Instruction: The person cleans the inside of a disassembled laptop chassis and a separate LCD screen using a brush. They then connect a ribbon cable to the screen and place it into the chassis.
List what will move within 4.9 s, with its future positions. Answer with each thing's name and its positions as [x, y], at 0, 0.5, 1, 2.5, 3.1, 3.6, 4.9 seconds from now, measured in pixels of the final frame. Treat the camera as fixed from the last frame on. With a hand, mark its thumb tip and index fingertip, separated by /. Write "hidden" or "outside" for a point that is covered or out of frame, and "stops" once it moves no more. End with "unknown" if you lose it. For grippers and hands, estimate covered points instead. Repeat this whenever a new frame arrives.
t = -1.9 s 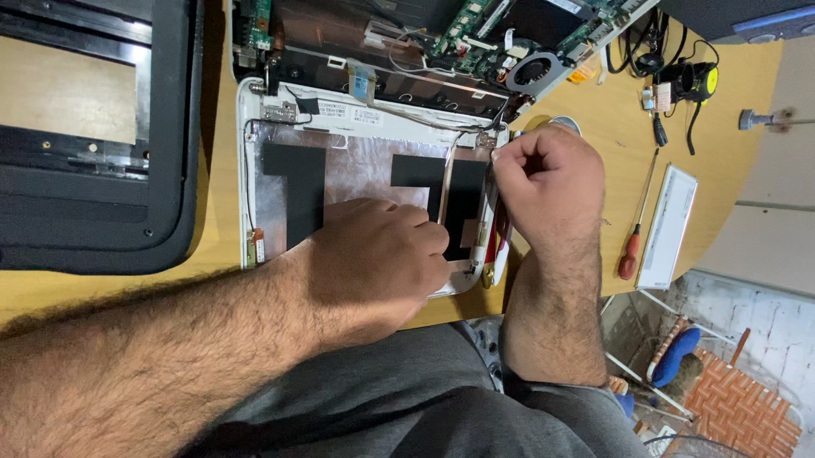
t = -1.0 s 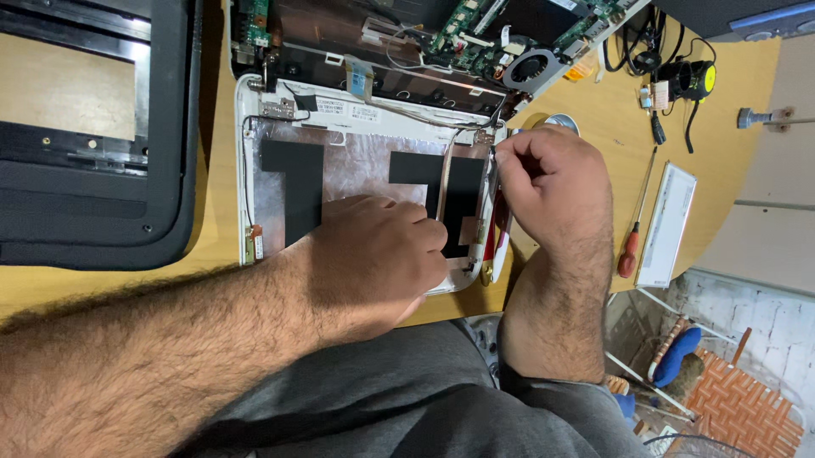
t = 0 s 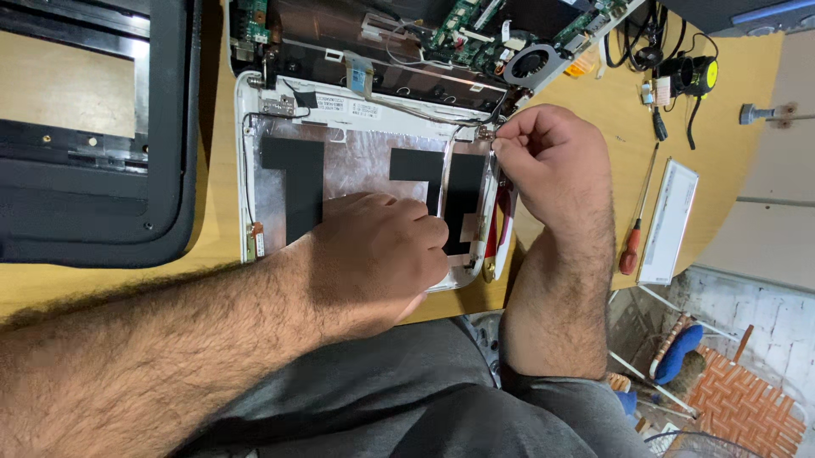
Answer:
left hand: [425, 273]/[409, 284] [419, 273]/[409, 284] [424, 274]/[414, 281] [417, 297]/[433, 276] [413, 302]/[396, 298] [411, 332]/[400, 320] [390, 335]/[385, 324]
right hand: [500, 146]/[500, 149] [503, 151]/[502, 148] [506, 154]/[502, 148] [558, 141]/[546, 134] [591, 148]/[580, 137] [510, 287]/[504, 295] [489, 292]/[490, 282]

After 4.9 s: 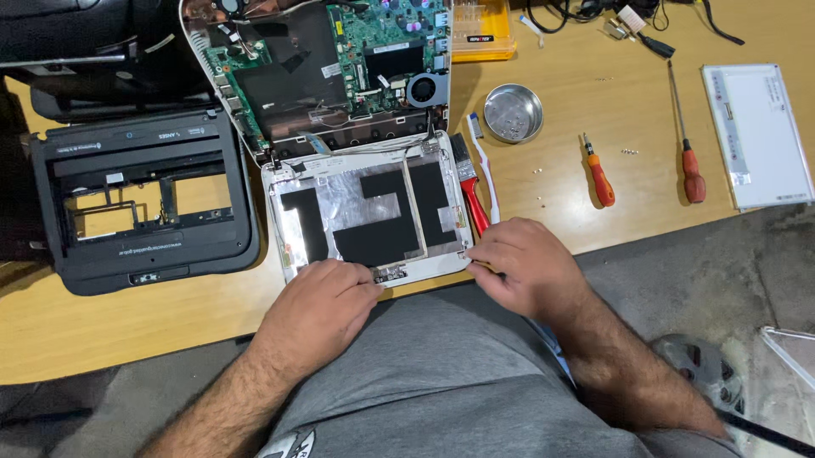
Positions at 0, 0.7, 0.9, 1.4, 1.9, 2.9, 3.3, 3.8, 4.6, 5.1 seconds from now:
white-backed LCD screen panel: [758, 135] [758, 135] [758, 135] [758, 135] [758, 135] [767, 146] outside [409, 262] [332, 240] [342, 232]
left hand: [375, 305]/[374, 299] [365, 300]/[377, 298] [365, 296]/[376, 296] [362, 296]/[376, 293] [362, 298]/[372, 298] [397, 332]/[400, 315] [393, 331]/[398, 306] [312, 285]/[331, 250] [240, 272]/[245, 244] [253, 260]/[261, 232]
right hand: [471, 271]/[470, 262] [369, 29]/outside [380, 31]/outside [385, 64]/outside [414, 62]/outside [787, 210]/[776, 225] outside [523, 243]/[510, 234] [476, 231]/[476, 213] [481, 225]/[489, 205]

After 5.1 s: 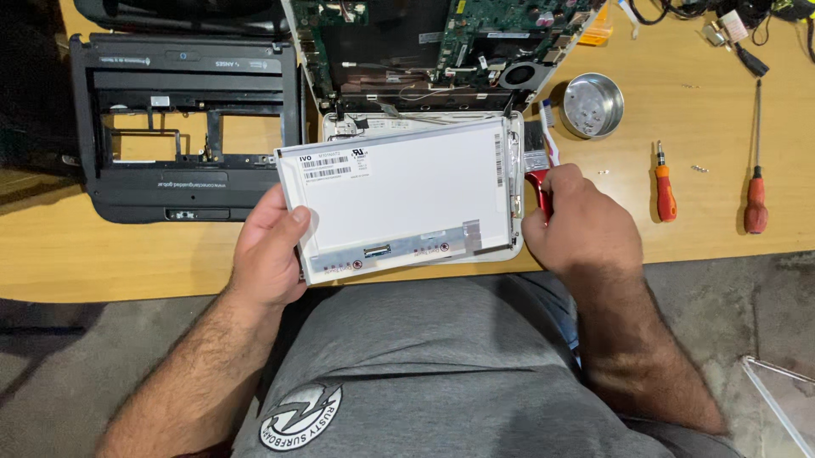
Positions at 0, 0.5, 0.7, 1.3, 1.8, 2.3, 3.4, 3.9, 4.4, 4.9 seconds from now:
white-backed LCD screen panel: [397, 200] [407, 200] [418, 219] [420, 207] [416, 198] [414, 200] [476, 270] [480, 272] [482, 277] [475, 265]
red-handled paintbrush: [539, 178] [609, 171] [653, 213] [545, 343] [508, 337] [524, 292] [504, 325] [474, 325] [474, 281] [505, 321]
left hand: [306, 214]/[314, 186] [326, 240]/[330, 193] [354, 279]/[379, 236] [381, 328]/[395, 279] [383, 332]/[395, 299] [387, 335]/[401, 300] [412, 340]/[431, 295] [414, 354]/[434, 308] [405, 351]/[422, 301] [393, 349]/[412, 294]
right hand: [543, 218]/[552, 197] [612, 249]/[606, 215] [623, 385]/[654, 256] [553, 396]/[548, 360] [509, 371]/[514, 357] [511, 338]/[515, 329] [498, 337]/[484, 329] [499, 346]/[472, 334] [506, 316]/[484, 288] [546, 344]/[525, 327]

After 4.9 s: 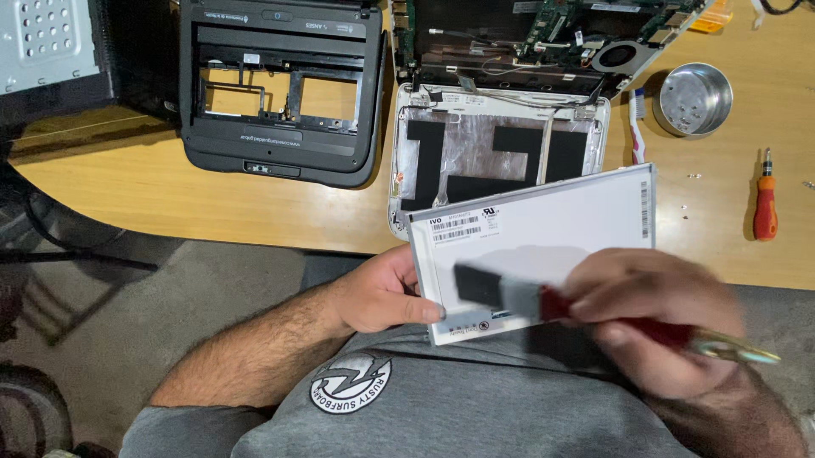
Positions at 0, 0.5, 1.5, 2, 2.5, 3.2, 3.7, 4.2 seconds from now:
white-backed LCD screen panel: [535, 252] [536, 244] [517, 252] [505, 234] [500, 234] [496, 215] [493, 204] [528, 212]
red-handled paintbrush: [567, 308] [522, 312] outside outside [743, 224] outside [799, 323] [605, 294]
left hand: [438, 322]/[463, 273] [455, 322]/[471, 292] [437, 314]/[456, 268] [427, 300]/[437, 249] [424, 299]/[434, 248] [420, 292]/[424, 240] [412, 288]/[416, 230] [420, 264]/[448, 215]
right hand: [609, 338]/[586, 319] [522, 350]/[544, 343] outside outside [760, 267]/[743, 251] outside outside/[806, 343] [625, 342]/[614, 309]

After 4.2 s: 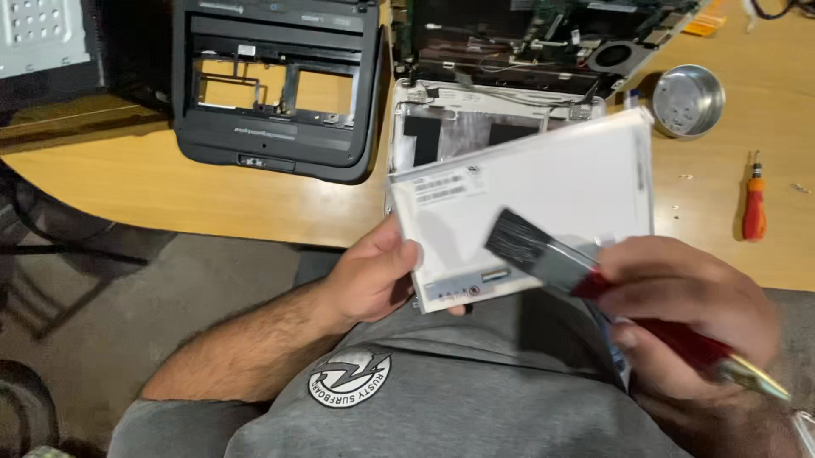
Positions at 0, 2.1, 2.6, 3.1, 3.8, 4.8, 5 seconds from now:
white-backed LCD screen panel: [525, 206] [546, 294] [558, 312] [547, 315] [534, 316] [524, 318] [521, 318]
red-handled paintbrush: [601, 288] [742, 251] [731, 296] [723, 330] [686, 345] [662, 351] [662, 355]
left hand: [416, 258]/[445, 209] [436, 276]/[443, 220] [435, 281]/[467, 239] [425, 273]/[466, 233] [424, 264]/[443, 233] [415, 252]/[416, 247] [424, 243]/[421, 235]
right hand: [620, 335]/[609, 303] [699, 353]/[745, 320] unknown

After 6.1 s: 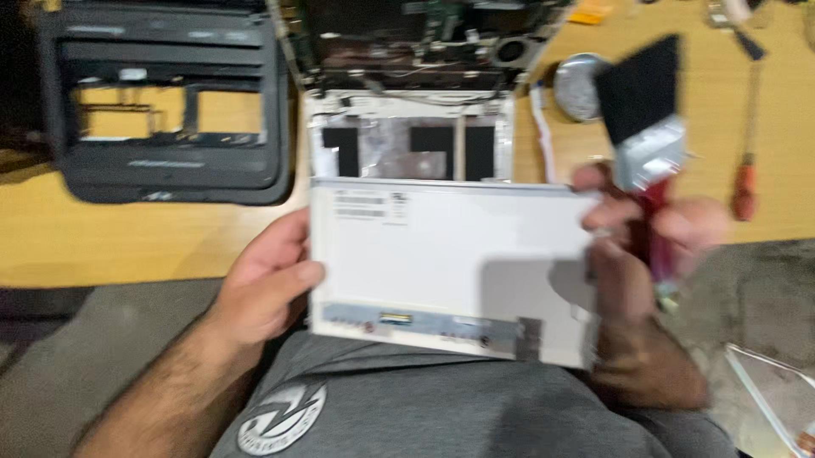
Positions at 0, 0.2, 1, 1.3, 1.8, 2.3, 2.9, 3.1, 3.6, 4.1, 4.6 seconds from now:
white-backed LCD screen panel: [452, 271] [437, 256] [420, 257] [427, 274] [425, 277] [417, 238] [413, 212] [412, 209] [414, 208] [411, 203] [429, 221]
red-handled paintbrush: [652, 178] [631, 149] [599, 154] [578, 151] [550, 157] [604, 151] [602, 156] [599, 155] [604, 159] [601, 162] [602, 174]
left hand: [325, 278]/[340, 221] [318, 277]/[336, 236] [336, 327]/[358, 283] [355, 390]/[378, 305] [363, 398]/[384, 278] [341, 309]/[348, 257] [330, 289]/[336, 236] [328, 287]/[332, 237] [326, 282]/[331, 228] [321, 274]/[327, 217] [302, 262]/[333, 198]
right hand: [675, 236]/[588, 193] [583, 227]/[641, 188] [529, 242]/[579, 191] [526, 238]/[565, 185] [519, 241]/[539, 190] [560, 237]/[598, 185] [520, 257]/[589, 185] [514, 257]/[586, 195] [539, 235]/[593, 199] [525, 260]/[592, 202] [548, 260]/[606, 217]

